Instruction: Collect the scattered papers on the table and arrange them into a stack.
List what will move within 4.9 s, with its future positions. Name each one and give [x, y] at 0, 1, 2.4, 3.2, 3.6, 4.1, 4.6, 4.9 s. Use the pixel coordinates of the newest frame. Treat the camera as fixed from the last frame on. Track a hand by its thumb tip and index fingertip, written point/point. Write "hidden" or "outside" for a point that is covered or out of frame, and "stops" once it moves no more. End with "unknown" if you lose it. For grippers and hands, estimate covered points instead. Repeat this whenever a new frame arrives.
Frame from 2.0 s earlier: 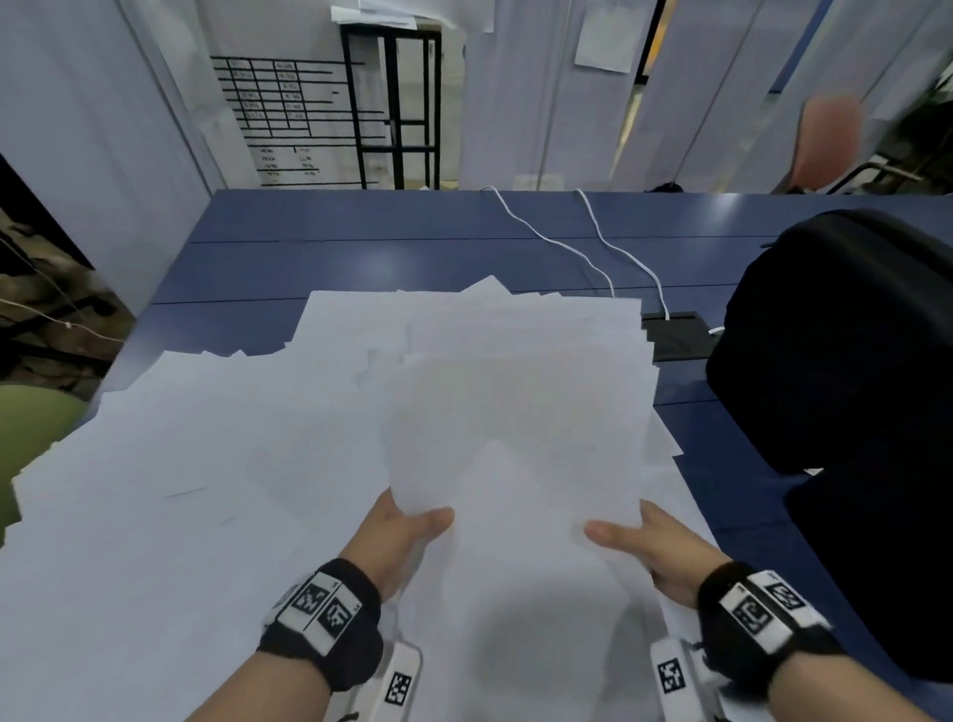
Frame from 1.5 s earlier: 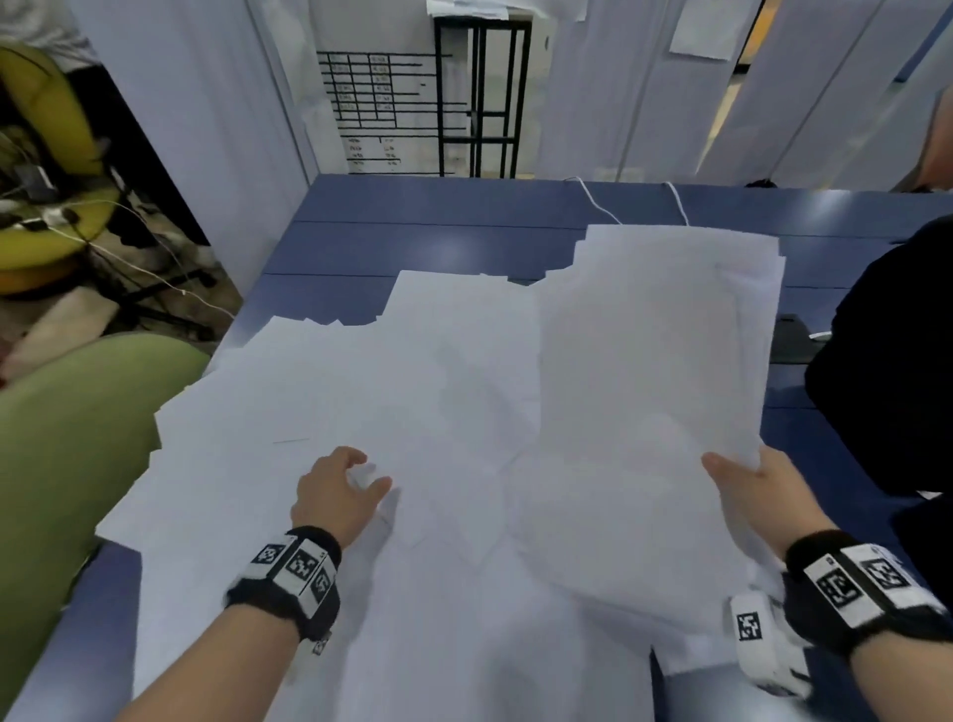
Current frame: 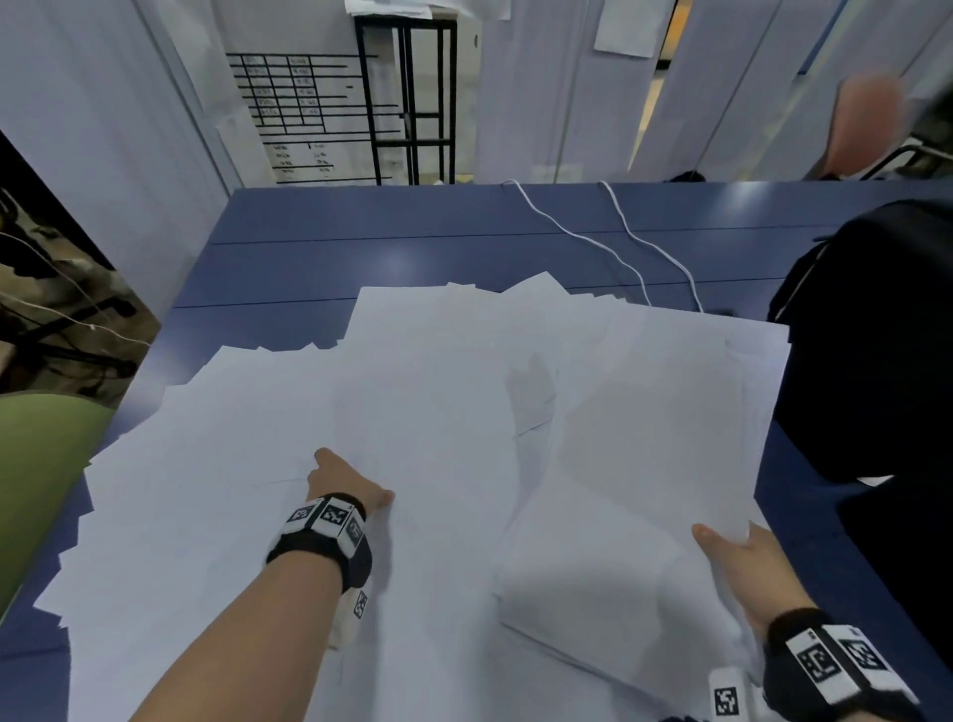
stack of white papers: [648, 499] [645, 467] [638, 457] [565, 486] [530, 513] [454, 555] [528, 526] [553, 517]
white paper sheet: [439, 476] [487, 415] [404, 508] [431, 400] [404, 516] hidden hidden hidden
left hand: [392, 493]/[337, 471] [439, 364]/[426, 362] [354, 468]/[341, 459] [343, 449]/[364, 409] [335, 466]/[334, 448] [395, 523]/[370, 479] [359, 469]/[326, 465] [273, 474]/[216, 484]
right hand: [701, 525]/[692, 510] [681, 476]/[689, 497] [680, 468]/[674, 460] [597, 493]/[586, 484] [537, 517]/[530, 504] [541, 501]/[521, 517] [589, 530]/[585, 503] [608, 530]/[611, 506]

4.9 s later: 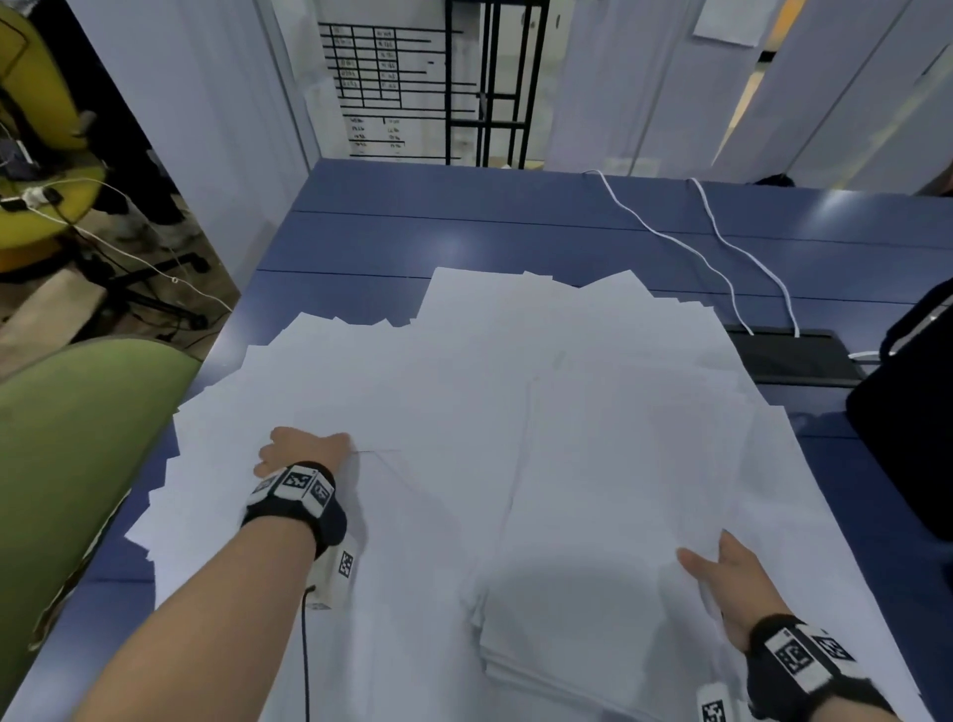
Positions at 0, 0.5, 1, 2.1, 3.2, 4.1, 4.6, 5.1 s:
stack of white papers: [618, 529] [614, 536] [645, 525] [642, 528] [690, 548] [619, 468] [441, 443] [331, 467]
few white paper sheets: hidden [444, 438] [439, 443] [489, 468] [551, 497] hidden hidden hidden
left hand: [344, 444]/[290, 446] [361, 429]/[331, 415] [355, 449]/[346, 433] [446, 454]/[450, 455] [480, 438]/[483, 429] [535, 457]/[530, 428] [364, 488]/[363, 456] [263, 523]/[247, 498]
right hand: [679, 551]/[683, 527] [677, 549]/[675, 527] [708, 535]/[708, 511] [712, 546]/[708, 523] [680, 563]/[676, 527] [711, 518]/[705, 465] [609, 547]/[607, 527] [612, 673]/[613, 581]

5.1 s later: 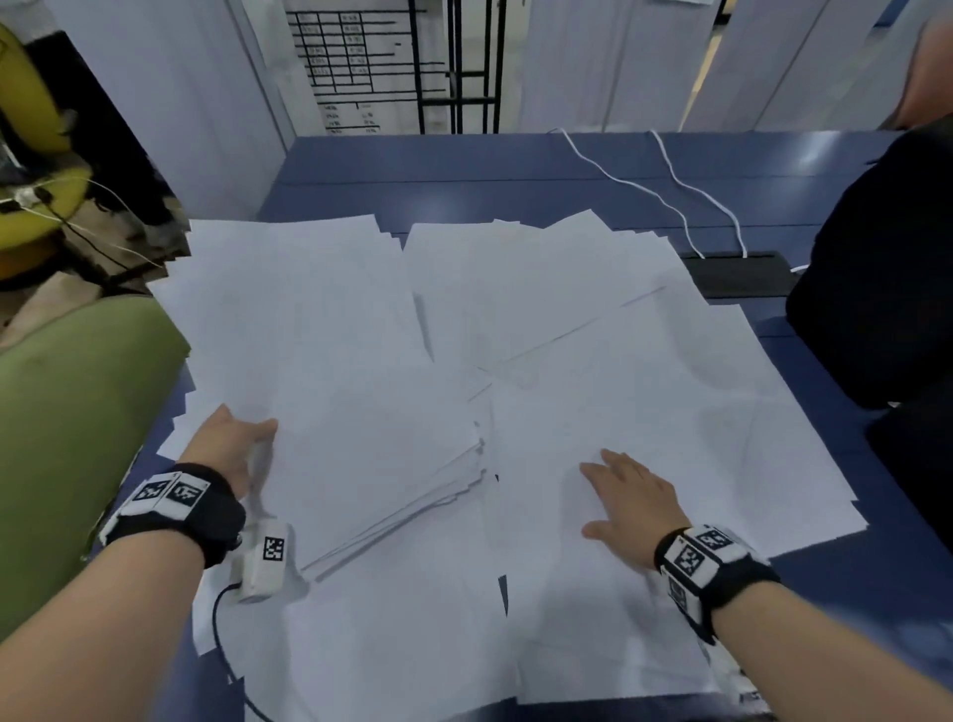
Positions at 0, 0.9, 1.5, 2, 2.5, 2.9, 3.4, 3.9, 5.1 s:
stack of white papers: [331, 380] [274, 374] [410, 397] [469, 428] [477, 447] [497, 449] [473, 446] [490, 444] [446, 455]
white paper sheet: [603, 551] [601, 527] [601, 484] [694, 387] [620, 377] [533, 450] hidden hidden hidden
left hand: [276, 423]/[260, 409] [225, 427]/[221, 401] [341, 429]/[346, 408] [399, 429]/[402, 408] [411, 446]/[421, 427] [420, 387]/[433, 409] [429, 428]/[424, 426] [416, 446]/[425, 426] [391, 439]/[384, 422]
right hand: [581, 523]/[580, 457] [448, 528]/[467, 461] [598, 472]/[626, 452] [730, 369]/[758, 370] [678, 360]/[670, 334] [600, 437]/[612, 416] [541, 407]/[562, 409] [694, 421]/[715, 414] [747, 461]/[736, 450]

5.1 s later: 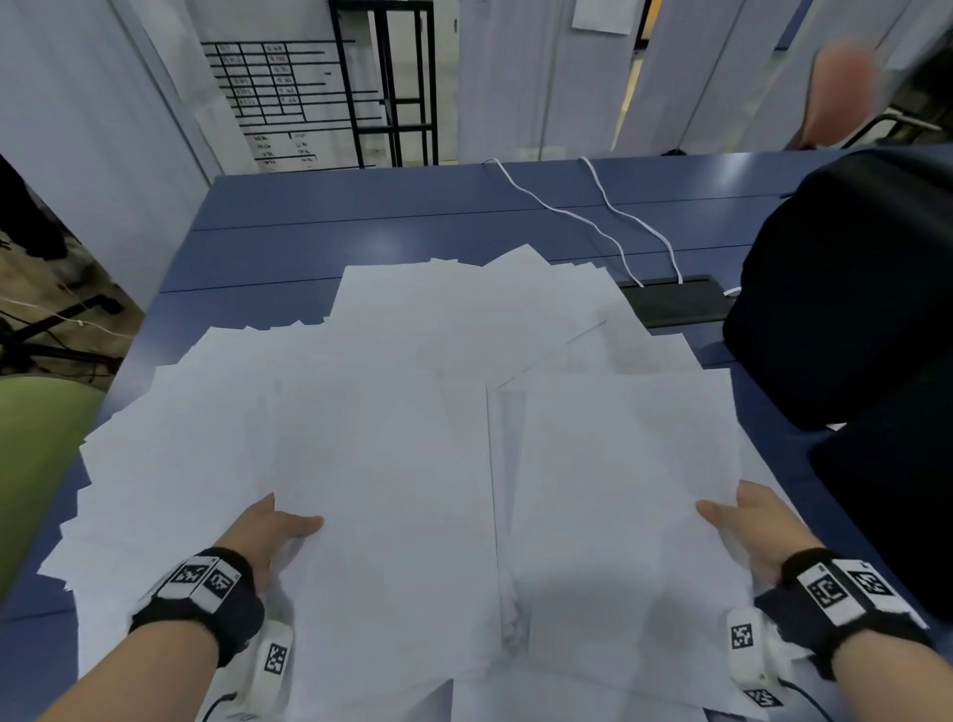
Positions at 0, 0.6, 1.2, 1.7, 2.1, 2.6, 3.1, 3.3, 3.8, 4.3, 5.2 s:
stack of white papers: [390, 529] [386, 529] [368, 533] [393, 520] [395, 530] [389, 529] [391, 530] [391, 531] [393, 529] [396, 523] [412, 509]
few white paper sheets: [628, 529] [604, 377] [474, 469] hidden hidden hidden hidden hidden hidden hidden hidden
few white paper sheets: hidden hidden hidden hidden hidden [577, 551] [579, 554] [590, 549] [606, 530] [668, 409] hidden
left hand: [325, 520]/[318, 499] [326, 516]/[280, 499] [280, 459]/[331, 488] [318, 481]/[283, 500] [331, 502]/[325, 503] [332, 508]/[336, 510] [333, 509]/[333, 505] [332, 508]/[332, 505] [332, 509]/[328, 505] [333, 509]/[330, 505] [323, 460]/[318, 483]
right hand: [700, 505]/[689, 493] [677, 394]/[673, 356] [540, 441]/[541, 436] [487, 466]/[485, 470] [519, 472]/[505, 470] [709, 484]/[712, 495] [597, 519]/[621, 496] [634, 489]/[634, 479] [654, 505]/[680, 502] [709, 436]/[711, 424] [497, 468]/[504, 453]

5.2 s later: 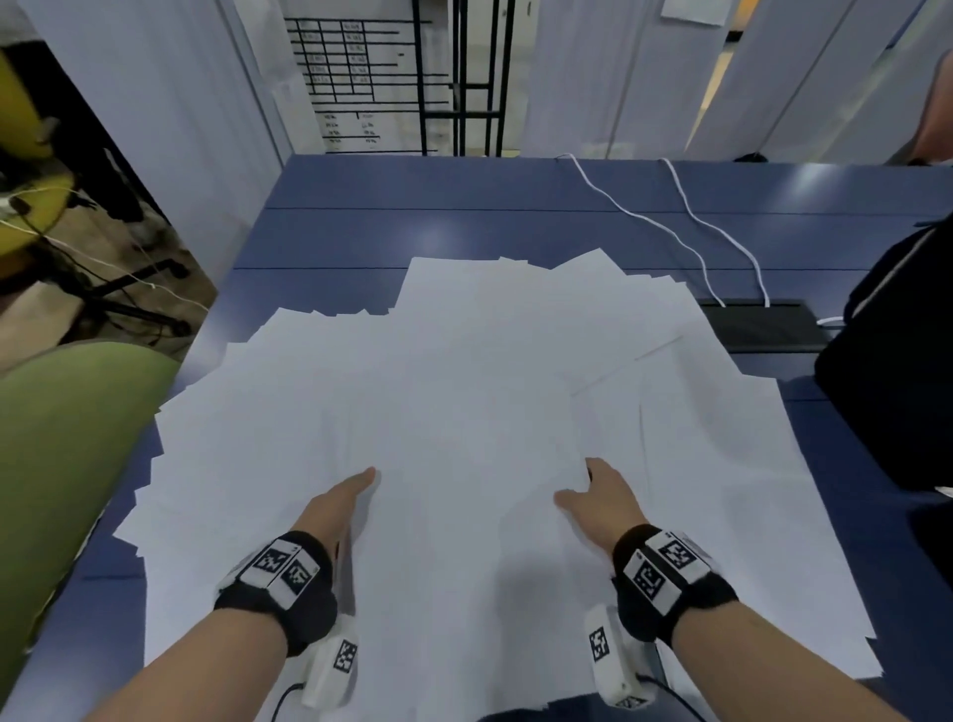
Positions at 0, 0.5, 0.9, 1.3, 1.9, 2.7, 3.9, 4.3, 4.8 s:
stack of white papers: [469, 521] [495, 499] [688, 395] [804, 410] [783, 425] [709, 427] [626, 497] [616, 510] [592, 500]
white paper sheet: hidden hidden hidden [470, 447] [403, 500] [410, 528] [449, 452] [355, 423] [477, 450]
left hand: [386, 460]/[374, 479] [423, 503]/[425, 449] [481, 430]/[461, 409] [512, 494]/[479, 429] [394, 527]/[344, 445] [370, 536]/[299, 497] [387, 485]/[362, 459] [282, 459]/[272, 491] [374, 466]/[380, 465]
right hand: [561, 490]/[569, 474] [552, 474]/[568, 449] [717, 445]/[709, 444] [841, 472]/[839, 476] [811, 476]/[782, 467] [735, 481]/[723, 466] [688, 526]/[687, 515] [693, 525]/[692, 500] [620, 513]/[619, 489]

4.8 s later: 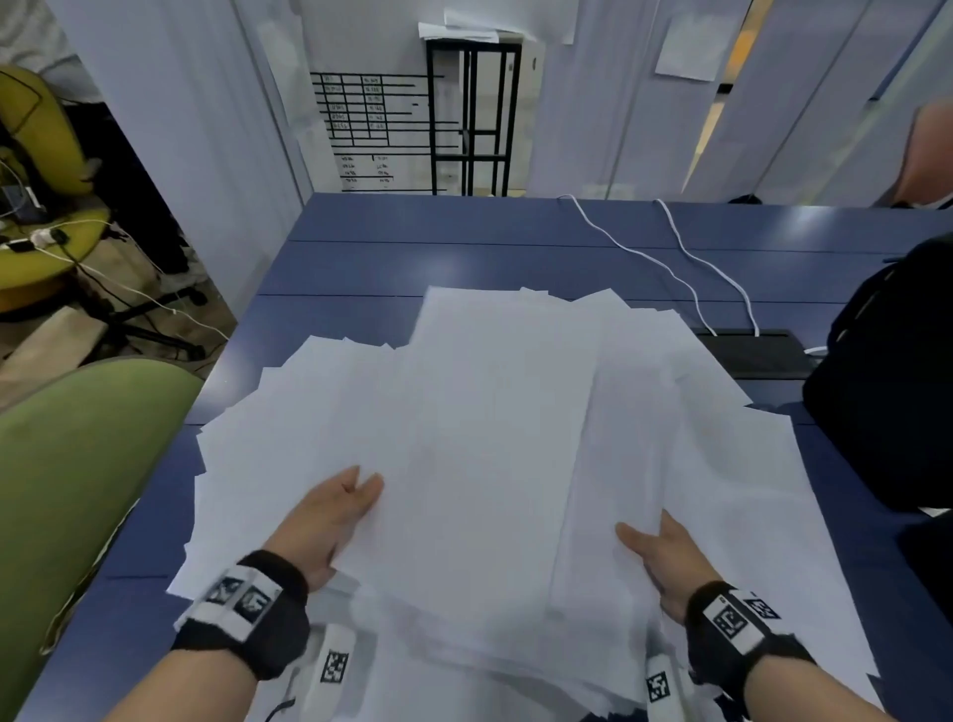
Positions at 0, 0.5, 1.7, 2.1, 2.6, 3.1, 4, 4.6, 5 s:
stack of white papers: [588, 514] [524, 552] [540, 546] [540, 536] [538, 544] [536, 544] [542, 510] [498, 549] [541, 539]
white paper sheet: [479, 462] [521, 500] hidden hidden hidden hidden hidden hidden hidden
white paper sheet: hidden hidden [426, 480] [414, 488] [339, 393] [496, 498] hidden hidden hidden
left hand: [384, 473]/[389, 474] [433, 532]/[417, 552] [420, 467]/[385, 461] [404, 484]/[385, 476] [302, 435]/[288, 415] [447, 514]/[429, 484] [449, 484]/[436, 475] [447, 538]/[444, 535] [487, 524]/[489, 515]
right hand: [614, 526]/[614, 503] [608, 494]/[608, 509] [596, 539]/[595, 528] [597, 541]/[593, 526] [593, 537]/[595, 527] [596, 538]/[596, 524] [609, 527]/[603, 503] [730, 533]/[736, 528] [767, 572]/[836, 565]

